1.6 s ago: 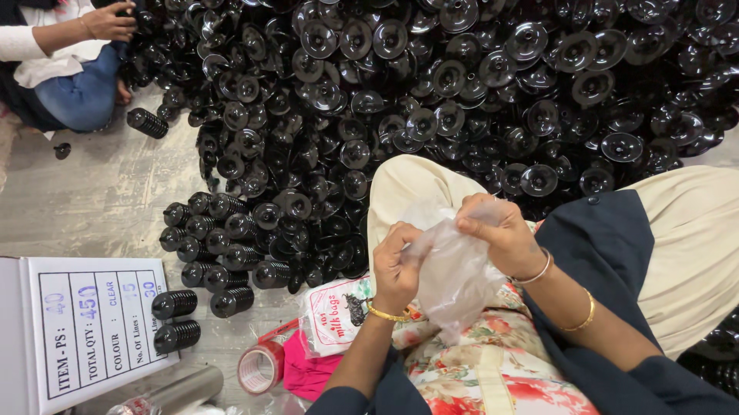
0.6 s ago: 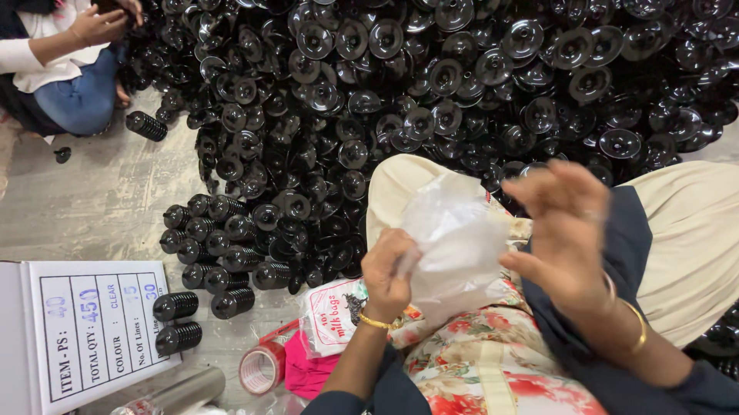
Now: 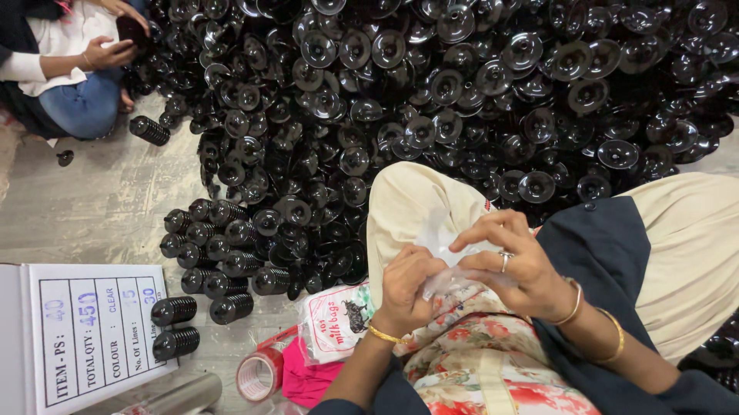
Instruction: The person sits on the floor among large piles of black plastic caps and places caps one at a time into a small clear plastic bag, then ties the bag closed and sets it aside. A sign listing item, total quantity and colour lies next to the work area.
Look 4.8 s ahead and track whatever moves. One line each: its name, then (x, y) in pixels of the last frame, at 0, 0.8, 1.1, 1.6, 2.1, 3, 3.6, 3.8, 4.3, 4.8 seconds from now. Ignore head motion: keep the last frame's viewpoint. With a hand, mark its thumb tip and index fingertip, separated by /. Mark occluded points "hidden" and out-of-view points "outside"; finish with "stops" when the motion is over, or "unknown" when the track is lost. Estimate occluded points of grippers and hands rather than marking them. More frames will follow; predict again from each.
bunch of clear plastic bags: (448, 256) (475, 299) (476, 288) (475, 279) (470, 276) (467, 282) (461, 284) (466, 288) (463, 286) (470, 279)
left hand: (432, 288)/(440, 270) (440, 303)/(452, 277) (451, 289)/(455, 280) (346, 252)/(343, 253) (259, 289)/(234, 288) (251, 295)/(204, 293) (246, 294)/(202, 296) stops
right hand: (466, 277)/(461, 266) (481, 274)/(463, 265) (477, 263)/(485, 265) (483, 247)/(487, 245) (483, 242)/(478, 241) (476, 256)/(469, 253) (469, 263)/(465, 262) (479, 266)/(469, 260) (468, 260)/(463, 258) (478, 255)/(471, 246)

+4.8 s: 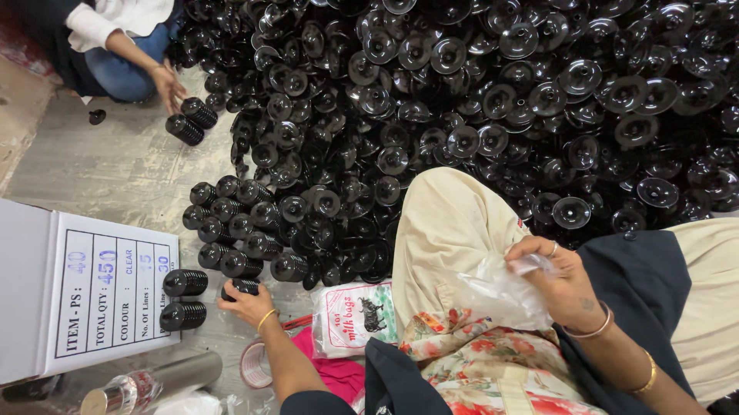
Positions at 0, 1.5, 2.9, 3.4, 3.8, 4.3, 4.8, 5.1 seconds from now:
bunch of clear plastic bags: (508, 290) (520, 257) (509, 252) (504, 248) (508, 245) (510, 272) (537, 306) (540, 330)
stack of black plastic caps: (240, 289) (452, 216) (458, 214) stops
left hand: (260, 279)/(221, 274) (458, 239)/(459, 202) (491, 236)/(487, 224) (502, 247)/(492, 239) (523, 253)/(512, 246) (470, 254)/(462, 241) (473, 301)/(477, 293) (458, 293)/(459, 283)
right hand: (519, 268)/(513, 258) (540, 227)/(539, 225) (519, 224)/(534, 221) (519, 229)/(523, 224) (523, 233)/(524, 233) (520, 240)/(516, 250) (503, 293)/(527, 290) (524, 311)/(535, 307)

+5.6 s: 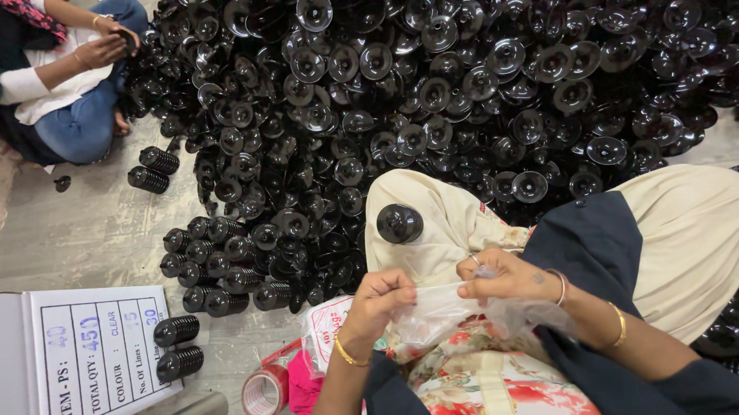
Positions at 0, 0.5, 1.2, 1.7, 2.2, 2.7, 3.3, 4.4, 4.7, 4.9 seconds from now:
bunch of clear plastic bags: (502, 314) (467, 256) (476, 255) (511, 191) (532, 204) (519, 256) (511, 299) (497, 304) (500, 304) (515, 246)
stack of black plastic caps: (400, 224) (400, 224) (407, 244) (419, 259) (422, 258) (412, 251) (441, 243) (441, 276) (442, 250) (445, 248)
small clear plastic bag: (434, 311) (411, 251) (406, 259) (416, 259) (415, 260) (407, 252) (432, 246) (443, 272) (442, 248) (443, 247)
left hand: (407, 292)/(406, 298) (381, 228)/(373, 212) (386, 225)/(393, 229) (403, 287)/(401, 280) (389, 263)/(395, 250) (380, 253)/(381, 240) (397, 270)/(403, 262) (428, 277)/(438, 262) (430, 275)/(442, 259) (435, 275)/(443, 265)
right hand: (464, 291)/(490, 289) (422, 222)/(427, 222) (417, 221)/(420, 224) (455, 260)/(454, 248) (459, 250)/(434, 235) (462, 257)/(449, 248) (466, 212)/(463, 225) (450, 263)/(447, 263) (451, 271)/(452, 262) (455, 267)/(448, 248)

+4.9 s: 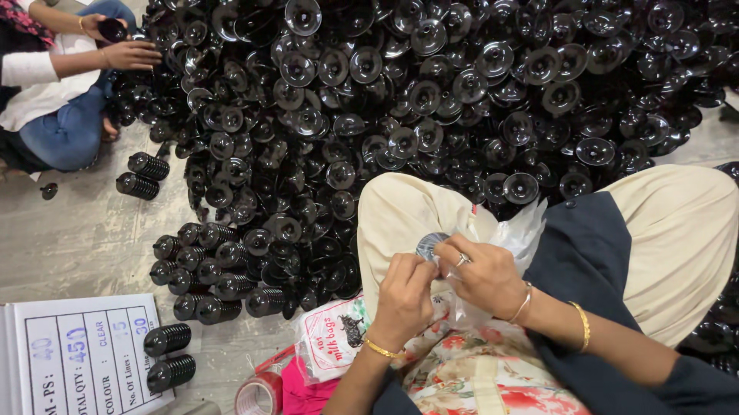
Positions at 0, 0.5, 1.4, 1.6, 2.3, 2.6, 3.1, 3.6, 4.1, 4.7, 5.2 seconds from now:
bunch of clear plastic bags: (506, 248) (500, 307) (496, 271) (506, 237) (478, 314) (476, 316) (481, 305) (486, 310) (487, 249) (469, 308) (469, 304)
stack of black plastic caps: (434, 252) (440, 249) (433, 262) (434, 249) (447, 279) (441, 288) (447, 298) (442, 289) (436, 275) stops
small clear plastic bag: (434, 250) (439, 247) (433, 262) (433, 250) (447, 278) (441, 288) (447, 296) (442, 289) (436, 272) stops
left hand: (427, 279)/(434, 268) (435, 274)/(439, 267) (411, 266)/(408, 263) (409, 268)/(408, 263) (440, 275)/(441, 269) (433, 270)/(433, 267) (433, 283)/(440, 274) (433, 281)/(434, 274) stops
right hand: (447, 270)/(439, 252) (450, 265)/(440, 252) (470, 268)/(451, 261) (471, 258)/(454, 251) (450, 264)/(452, 269) (441, 273)/(442, 268) (449, 275)/(446, 270) (447, 278)/(444, 268) (445, 273)/(435, 259) stops

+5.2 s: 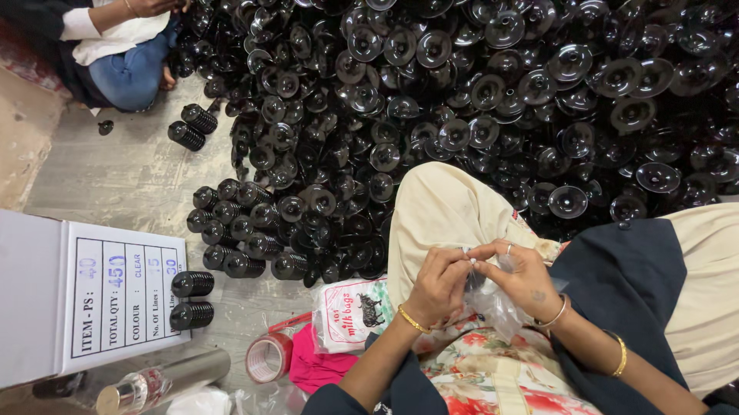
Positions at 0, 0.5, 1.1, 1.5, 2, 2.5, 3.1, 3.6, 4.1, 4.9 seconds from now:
bunch of clear plastic bags: (499, 305) (508, 310) (507, 310) (507, 310) (516, 307) (507, 306) (496, 280) (503, 293) (496, 291) (490, 293)
stack of black plastic caps: (473, 274) (472, 271) (471, 274) (471, 272) (466, 271) (466, 275) (425, 244) (245, 223) hidden hidden
small clear plastic bag: (473, 271) (472, 269) (471, 272) (471, 271) (466, 270) (466, 274) (419, 245) (240, 226) hidden hidden
left hand: (465, 270)/(468, 263) (467, 271)/(468, 264) (466, 272)/(464, 265) (466, 270)/(466, 265) (448, 271)/(456, 264) (477, 296)/(466, 246) (436, 259)/(406, 221) (264, 227)/(211, 213) (90, 220)/outside (264, 259)/(225, 240)
right hand: (478, 267)/(472, 256) (478, 271)/(478, 264) (476, 274)/(474, 262) (475, 271)/(475, 265) (492, 276)/(482, 261) (486, 276)/(476, 259) (493, 272)/(491, 237) (498, 256)/(495, 254) (494, 252)/(489, 253) (506, 248)/(502, 247)

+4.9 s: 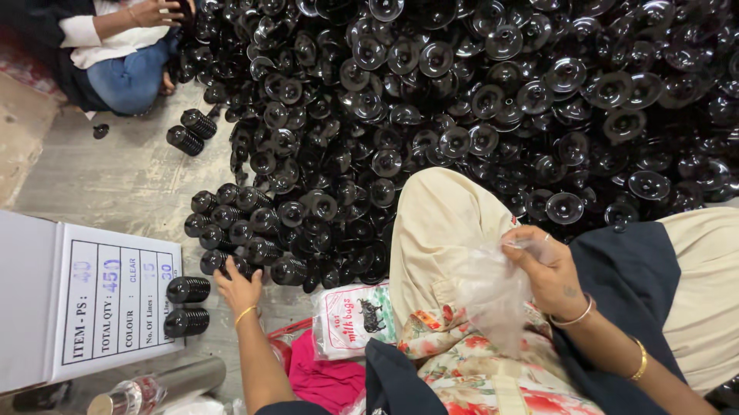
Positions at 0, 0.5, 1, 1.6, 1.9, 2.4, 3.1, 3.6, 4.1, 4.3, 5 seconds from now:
bunch of clear plastic bags: (494, 294) (494, 305) (502, 304) (506, 296) (499, 288) (500, 280) (495, 293) (475, 292) (459, 260) (470, 261) (530, 289)
stack of black plastic caps: (242, 269) (245, 265) (249, 286) (264, 264) (423, 216) (442, 214) (444, 215) (444, 215) (444, 215) (444, 223) (479, 260)
left hand: (265, 263)/(226, 243) (261, 263)/(226, 245) (270, 275)/(229, 267) (287, 255)/(241, 273) (438, 235)/(421, 209) (462, 240)/(452, 200) (451, 245)/(449, 242) (427, 249)/(420, 240) (417, 202)/(422, 205) (418, 206)/(420, 208) (440, 274)/(442, 270)
right hand: (509, 250)/(505, 249) (499, 255)/(495, 253) (502, 253)/(498, 251) (511, 245)/(506, 243) (509, 244)/(506, 238) (515, 224)/(506, 232) (491, 237)/(486, 250) (486, 254)/(500, 260) (453, 201)/(455, 206) (452, 204)/(456, 207) (486, 281)/(483, 272)

